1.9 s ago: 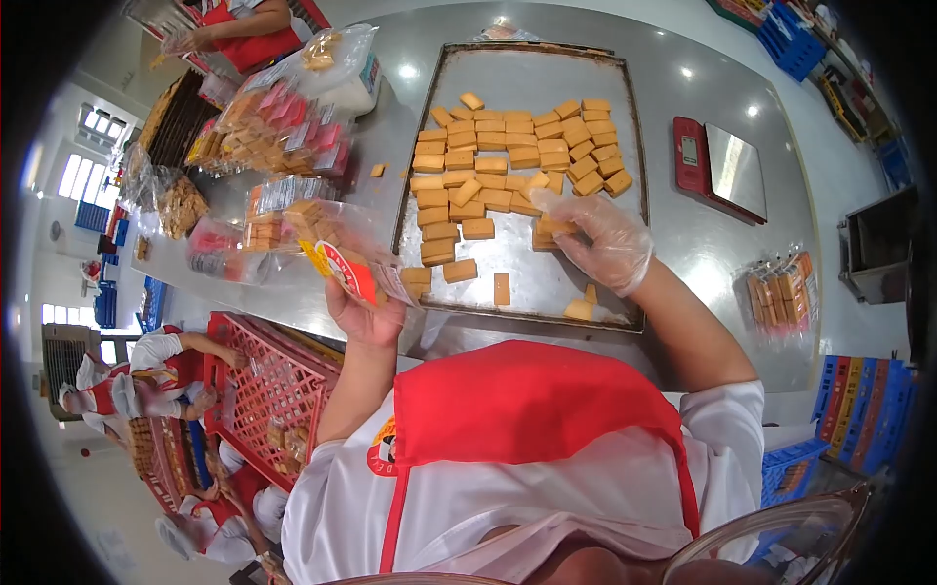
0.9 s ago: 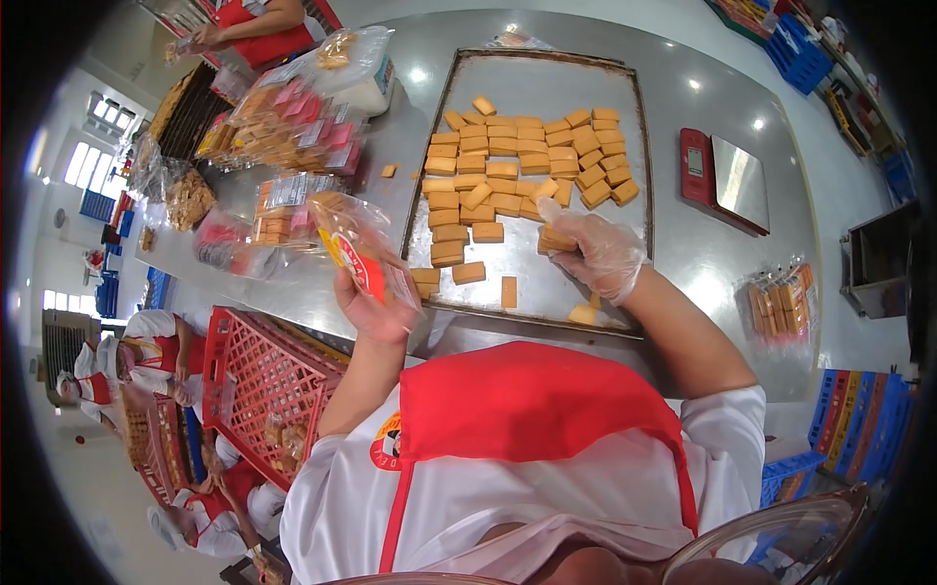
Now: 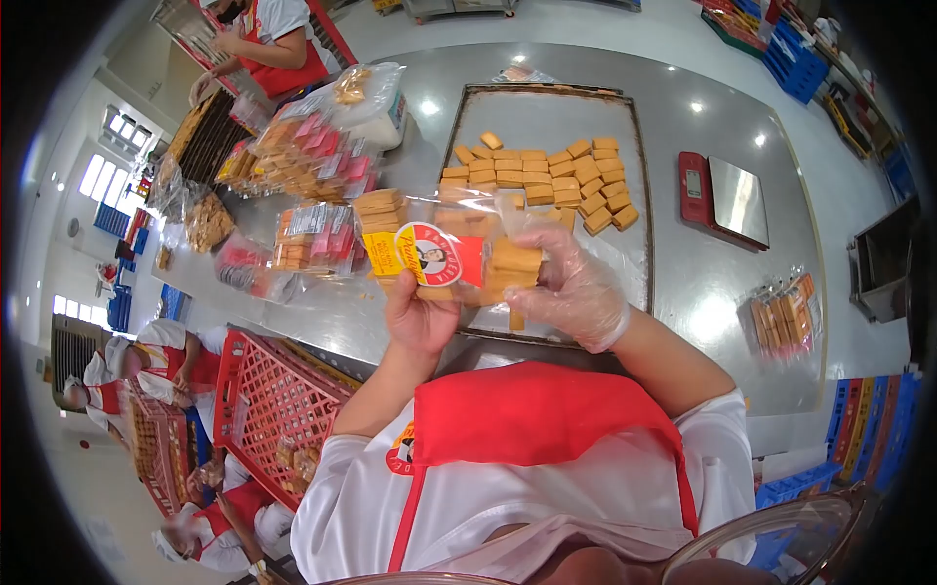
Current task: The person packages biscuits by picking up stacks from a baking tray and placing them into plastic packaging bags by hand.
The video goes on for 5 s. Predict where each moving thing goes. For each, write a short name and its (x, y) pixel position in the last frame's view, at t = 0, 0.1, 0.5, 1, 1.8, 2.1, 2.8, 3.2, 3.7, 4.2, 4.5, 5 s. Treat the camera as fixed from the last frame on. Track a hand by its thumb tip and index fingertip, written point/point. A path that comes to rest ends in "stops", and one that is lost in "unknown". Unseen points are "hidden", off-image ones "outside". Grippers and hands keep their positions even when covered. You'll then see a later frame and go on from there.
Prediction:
clear biscuit bag with red and yellow label: (432, 249) (438, 253) (463, 252) (386, 264) (416, 249) (428, 251) (463, 252) (454, 253) (453, 251) (464, 254) (466, 256) (450, 245)
stack of golden biscuits: (514, 265) (518, 265) (526, 232) hidden hidden hidden hidden hidden hidden hidden hidden hidden
stack of golden biscuits: hidden hidden hidden (558, 277) (554, 233) (520, 268) (538, 228) (541, 226) (539, 239) (531, 237) (521, 238) hidden
left hand: (401, 276)/(414, 238) (408, 279)/(422, 239) (446, 292)/(451, 245) (366, 292)/(384, 248) (394, 284)/(410, 245) (411, 280)/(419, 240) (442, 293)/(459, 253) (441, 296)/(452, 252) (431, 288)/(452, 248) (442, 297)/(455, 252) (451, 299)/(462, 255) (434, 288)/(450, 243)
right hand: (520, 298)/(521, 240) (518, 297)/(519, 239) (514, 276)/(543, 211) (569, 295)/(564, 266) (554, 262)/(567, 208) (523, 304)/(523, 243) (537, 266)/(546, 209) (533, 264)/(565, 205) (526, 280)/(556, 224) (529, 278)/(541, 217) (547, 257)/(537, 221) (525, 271)/(526, 209)

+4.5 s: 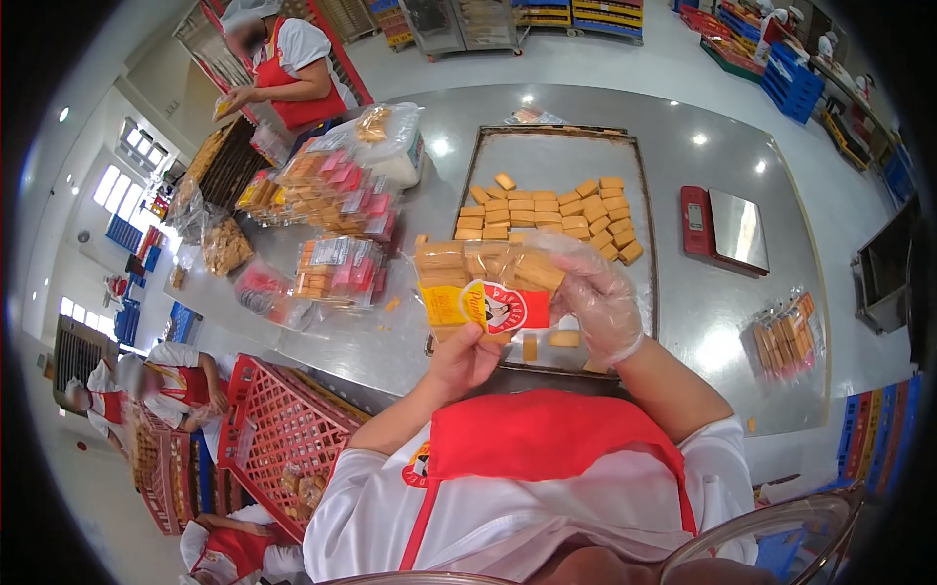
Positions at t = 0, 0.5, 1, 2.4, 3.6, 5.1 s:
clear biscuit bag with red and yellow label: (486, 288) (472, 278) (477, 276) (514, 319) (527, 368) (488, 299)
left hand: (472, 328)/(481, 288) (456, 318)/(471, 277) (472, 317)/(482, 278) (466, 308)/(448, 248) (504, 321)/(506, 295) (466, 324)/(483, 290)
right hand: (559, 289)/(551, 256) (539, 302)/(541, 245) (538, 274)/(526, 233) (539, 291)/(532, 279) (524, 331)/(510, 334) (547, 330)/(529, 309)

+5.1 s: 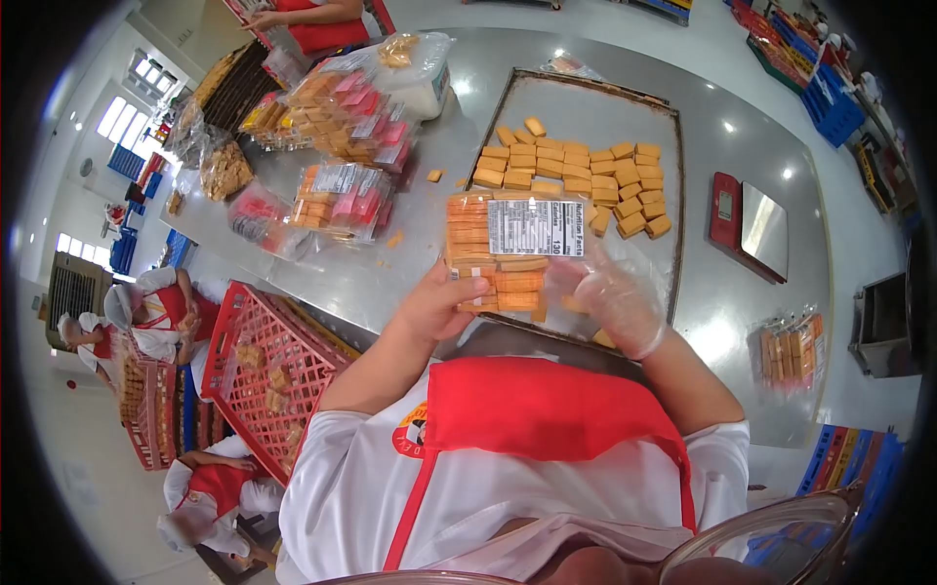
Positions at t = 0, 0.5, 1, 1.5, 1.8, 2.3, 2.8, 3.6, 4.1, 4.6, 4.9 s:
clear biscuit bag with red and yellow label: (512, 252) (532, 271) (506, 284) (749, 201) (771, 242) (773, 248) (774, 238) (497, 295) (325, 198) (333, 193) (341, 184)
left hand: (480, 275)/(503, 239) (499, 271)/(502, 230) (486, 285)/(465, 213) (386, 239)/(379, 220) (387, 259)/(390, 254) (388, 257)/(393, 261) (388, 263)/(391, 267) (451, 281)/(459, 253) (276, 191)/(275, 187) (283, 215)/(282, 206) (285, 188)/(286, 195)
right hand: (573, 297)/(553, 269) (587, 254)/(568, 246) (564, 292)/(546, 282) (777, 240)/(765, 227) (768, 268)/(754, 263) (763, 278)/(738, 279) (775, 266)/(759, 259) (536, 315)/(536, 320) (702, 244)/(693, 251) (728, 244)/(719, 236) (718, 245)/(712, 246)

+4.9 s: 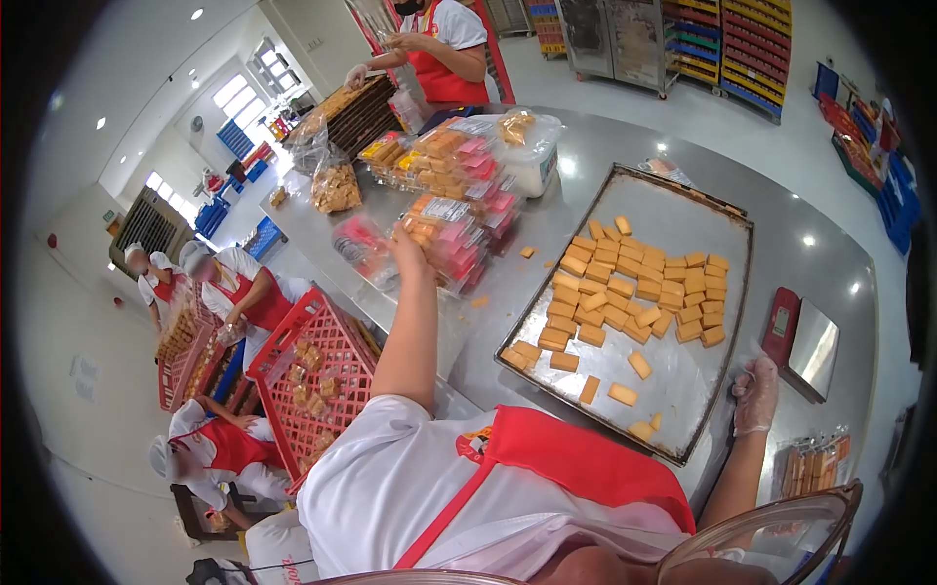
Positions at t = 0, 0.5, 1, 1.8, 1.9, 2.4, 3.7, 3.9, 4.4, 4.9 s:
long stack of golden biscuits: hidden hidden hidden hidden hidden (663, 347) (643, 361) (626, 390) (606, 356) (618, 302)
left hand: (394, 226)/(392, 231) (391, 247)/(418, 230) (387, 275)/(392, 268) (399, 271)/(413, 270) (402, 270)/(415, 270) stops
right hand: (763, 359)/(759, 359) (763, 360)/(756, 363) (761, 367)/(766, 361) (637, 335)/(639, 329) (610, 369)/(605, 360) (671, 361)/(663, 345) (640, 372)/(644, 353) (626, 404)/(626, 381) (603, 373)/(608, 346) (620, 319)/(625, 286)

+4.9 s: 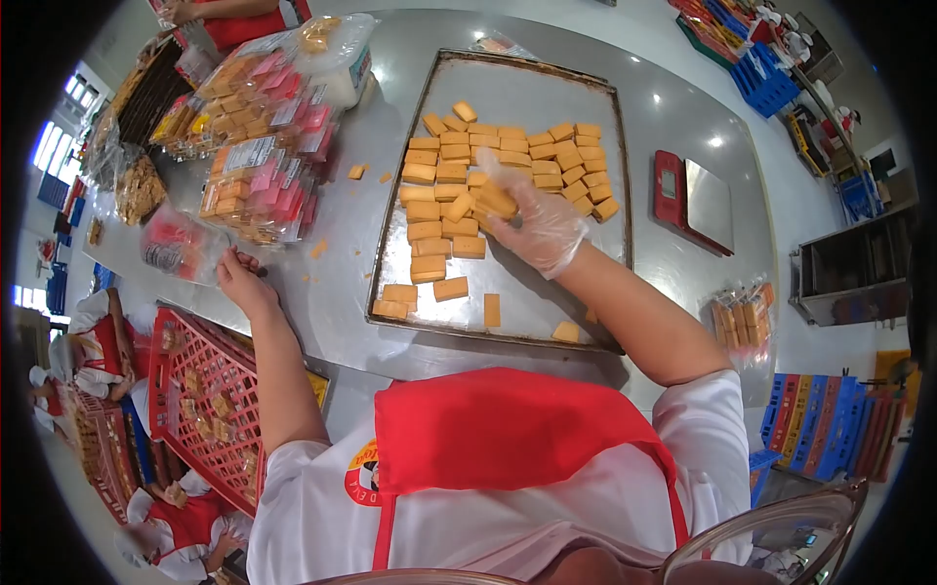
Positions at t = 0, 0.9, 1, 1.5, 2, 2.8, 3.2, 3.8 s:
long stack of golden biscuits: (493, 202) (525, 235) (524, 231) (641, 242) (658, 267) stops
left hand: (227, 250)/(236, 247) (226, 251)/(236, 249) (225, 252)/(234, 249) (224, 252)/(233, 255) (194, 258)/(193, 278) (184, 281)/(190, 302) (154, 363)/(162, 380) (134, 353)/(141, 370)
right hand: (500, 221)/(497, 181) (522, 257)/(525, 215) (520, 253)/(525, 209) (621, 269)/(655, 215) (648, 289)/(674, 239) (668, 295)/(676, 241) (665, 303)/(670, 244) (662, 298)/(668, 241)

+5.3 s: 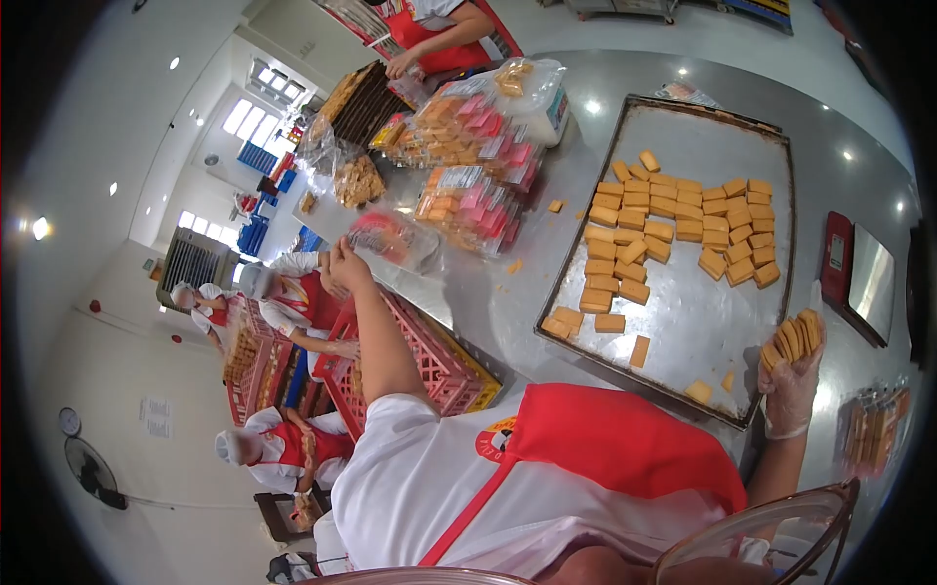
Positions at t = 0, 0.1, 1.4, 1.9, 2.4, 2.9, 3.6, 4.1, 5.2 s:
long stack of golden biscuits: (792, 339) (791, 338) (782, 343) (771, 355) (767, 362) (766, 361) (596, 353) (559, 355) (569, 348)
empty clear printed plastic bag: (384, 238) (380, 235) (497, 297) (503, 297) (506, 298) (515, 298) (558, 350) (559, 361) (553, 358)
left hand: (344, 241)/(345, 240) (332, 242)/(331, 241) (525, 301)/(529, 293) (507, 292)/(508, 294) (501, 288)/(501, 290) (512, 294)/(515, 292) (555, 333)/(558, 330) (573, 320)/(579, 325) (592, 291)/(597, 296)
right hand: (780, 358)/(808, 312) (781, 360)/(808, 311) (764, 366)/(802, 314) (754, 389)/(790, 321) (753, 396)/(782, 329) (749, 394)/(786, 325) (608, 372)/(587, 334) (587, 385)/(541, 363) (606, 384)/(563, 354)

